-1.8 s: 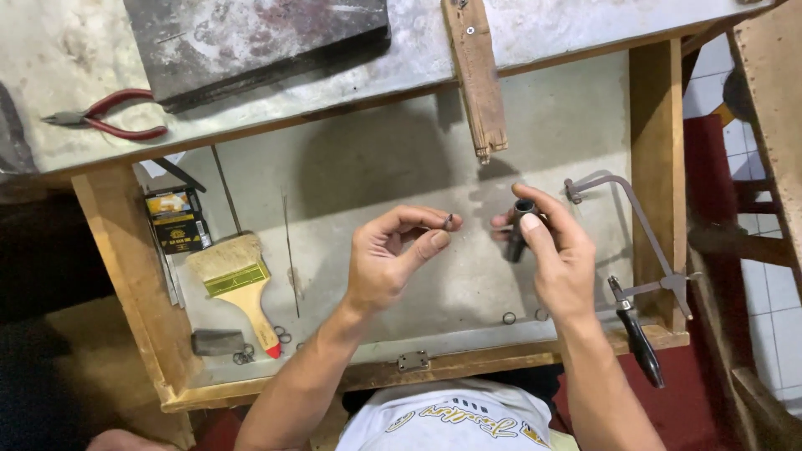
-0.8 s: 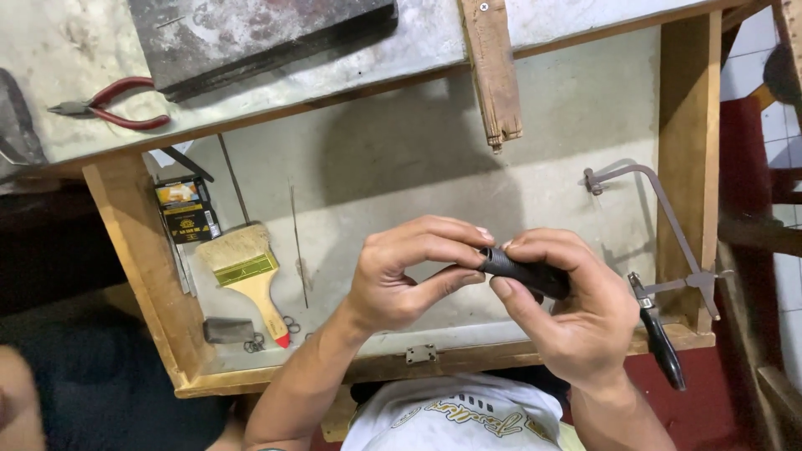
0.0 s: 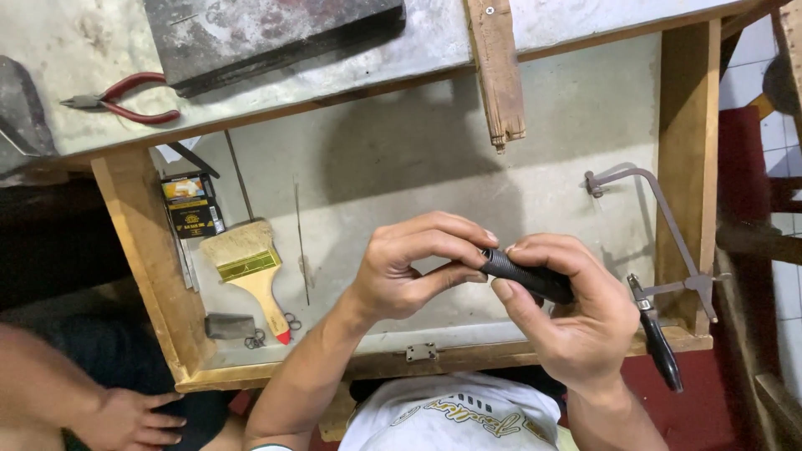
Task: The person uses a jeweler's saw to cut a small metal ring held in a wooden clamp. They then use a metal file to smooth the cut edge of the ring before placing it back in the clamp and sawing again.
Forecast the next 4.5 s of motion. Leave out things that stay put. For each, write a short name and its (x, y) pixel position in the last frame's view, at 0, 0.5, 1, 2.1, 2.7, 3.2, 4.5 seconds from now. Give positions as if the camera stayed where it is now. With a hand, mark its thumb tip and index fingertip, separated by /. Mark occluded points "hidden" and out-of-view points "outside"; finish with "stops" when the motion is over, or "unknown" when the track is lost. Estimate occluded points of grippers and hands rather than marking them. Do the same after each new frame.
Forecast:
black wire coil: (525, 276) (527, 280) (531, 280) (530, 281) (530, 284) (521, 283) (496, 297)
left hand: (484, 274)/(484, 263) (483, 279)/(485, 267) (483, 276)/(487, 267) (485, 279)/(487, 268) (480, 276)/(488, 271) (478, 278)/(477, 271) (468, 282)/(475, 279)

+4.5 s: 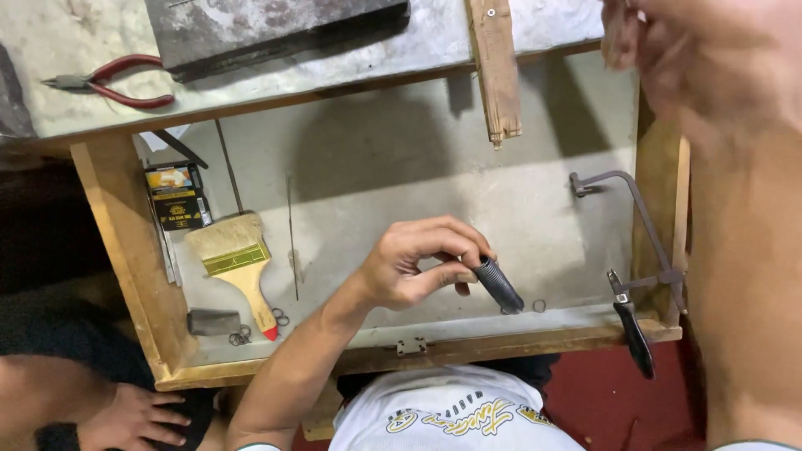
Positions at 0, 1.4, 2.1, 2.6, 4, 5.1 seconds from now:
black wire coil: (497, 284) (503, 306) (505, 285) (505, 287) (506, 296) (502, 295)
long thin metal file: hidden (602, 357) (636, 316) (624, 337) (633, 338) (636, 339)
left hand: (470, 270)/(477, 267) (480, 280)/(485, 281) (486, 264)/(491, 260) (494, 263)/(491, 264) stops

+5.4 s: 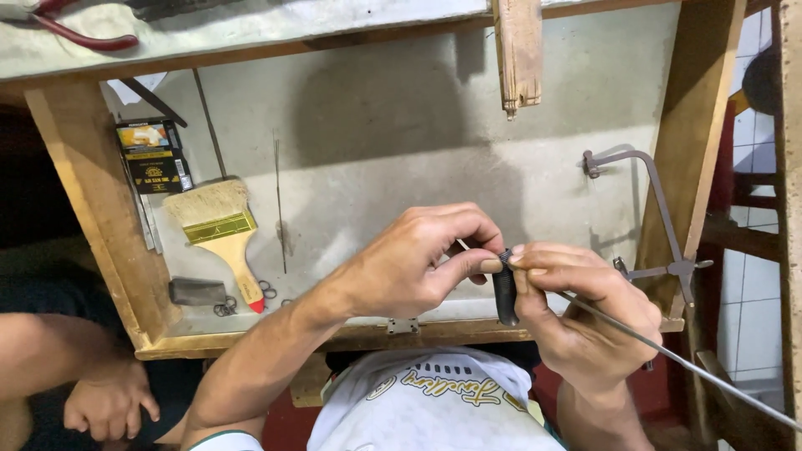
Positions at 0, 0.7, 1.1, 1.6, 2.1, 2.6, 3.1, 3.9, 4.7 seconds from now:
black wire coil: (505, 289) (508, 290) (508, 289) (506, 293) (502, 282) (524, 280) (528, 271) (534, 274) (519, 335)
long thin metal file: (652, 345) (657, 340) (656, 340) (724, 21) hidden hidden hidden hidden hidden
left hand: (495, 255)/(492, 258) (498, 257)/(494, 261) (495, 253)/(494, 260) (489, 261)/(489, 263) (479, 252)/(480, 251) (482, 247)/(485, 240) (487, 246)/(489, 239) (493, 246)/(495, 239) (478, 297)/(486, 291)
right hand: (518, 272)/(536, 277) (514, 271)/(539, 277) (519, 277)/(542, 281) (655, 71)/(632, 75) outside (496, 273)/(525, 244) (502, 263)/(527, 238) (506, 262)/(533, 241) (488, 319)/(528, 303)

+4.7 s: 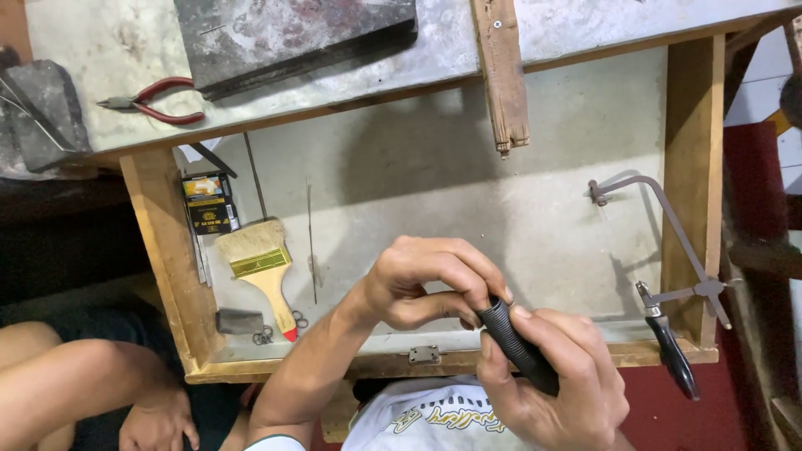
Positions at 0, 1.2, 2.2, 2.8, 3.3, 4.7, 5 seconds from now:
black wire coil: (516, 346) (535, 283) (521, 321) (536, 291) (538, 283) (520, 325) (519, 323)
left hand: (475, 309)/(483, 305) (497, 258)/(501, 254) (485, 283)/(490, 281) (500, 268)/(499, 264) (502, 265)/(503, 258) (482, 288)/(491, 287) (483, 288)/(491, 284)
right hand: (490, 333)/(525, 317) (511, 277)/(530, 255) (498, 308)/(527, 291) (514, 285)/(535, 263) (517, 278)/(536, 257) (499, 308)/(527, 298) (497, 307)/(528, 295)

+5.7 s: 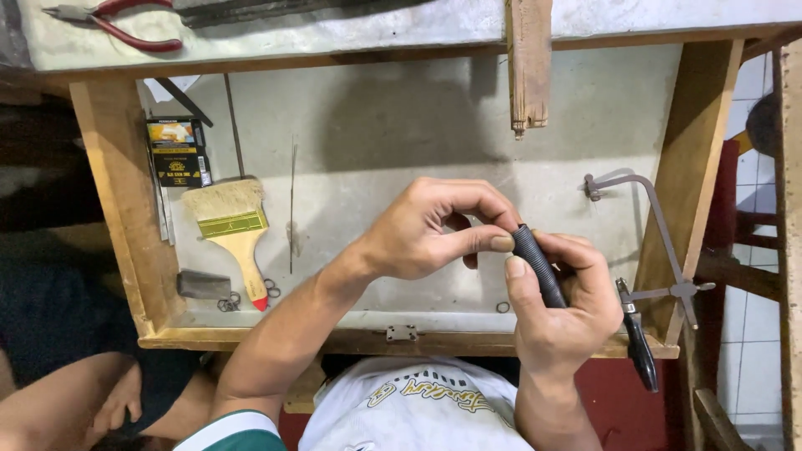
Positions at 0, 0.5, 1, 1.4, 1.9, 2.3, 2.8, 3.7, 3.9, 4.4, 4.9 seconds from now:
black wire coil: (539, 266) (543, 252) (557, 240) (561, 233) (561, 209) (533, 195) (508, 155) (499, 126) (498, 124) (492, 124) (492, 128)
small metal ring: hidden (505, 190) (489, 80) outside stops
left hand: (508, 239)/(510, 237) (500, 198)/(501, 189) outside outside (525, 190)/(547, 167) (509, 172)/(514, 181) (509, 178)/(503, 160) (513, 149)/(524, 141) (514, 142)/(528, 135) (509, 140)/(524, 136) (506, 138)/(521, 137)
right hand: (516, 258)/(541, 241) (520, 244)/(548, 227) (536, 234)/(560, 213) (540, 227)/(562, 207) (540, 218)/(555, 187) (529, 206)/(534, 183) (525, 182)/(535, 183) (539, 142)/(536, 149) (536, 141)/(535, 147) stops

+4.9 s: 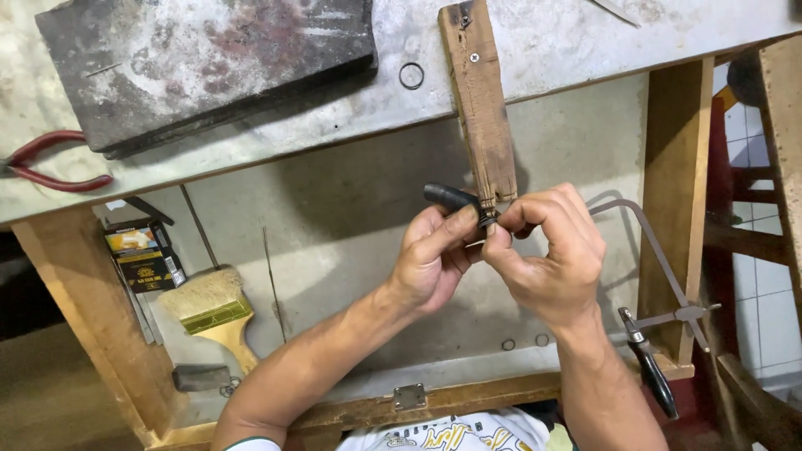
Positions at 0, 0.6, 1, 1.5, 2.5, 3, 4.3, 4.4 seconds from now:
black wire coil: (459, 202) (458, 199) (461, 195) (456, 191) (464, 188) (459, 183) (463, 189) (464, 189)
jeweler's saw with black handle: (664, 298) (664, 298) (664, 298) (664, 298) (664, 298) (664, 298) (663, 298) (687, 309)
left hand: (476, 209)/(492, 200) (477, 202)/(494, 197) (475, 215)/(486, 190) (483, 220)/(479, 184) (488, 213)/(495, 176) (485, 219)/(482, 170) (479, 218)/(500, 194) (480, 219)/(502, 199)
right hand: (502, 211)/(503, 224) (504, 207)/(505, 220) (503, 204)/(504, 217) (504, 208)/(503, 217) (500, 206)/(501, 214) (504, 207)/(500, 215) (630, 352)/(654, 348) (641, 363)/(659, 358)

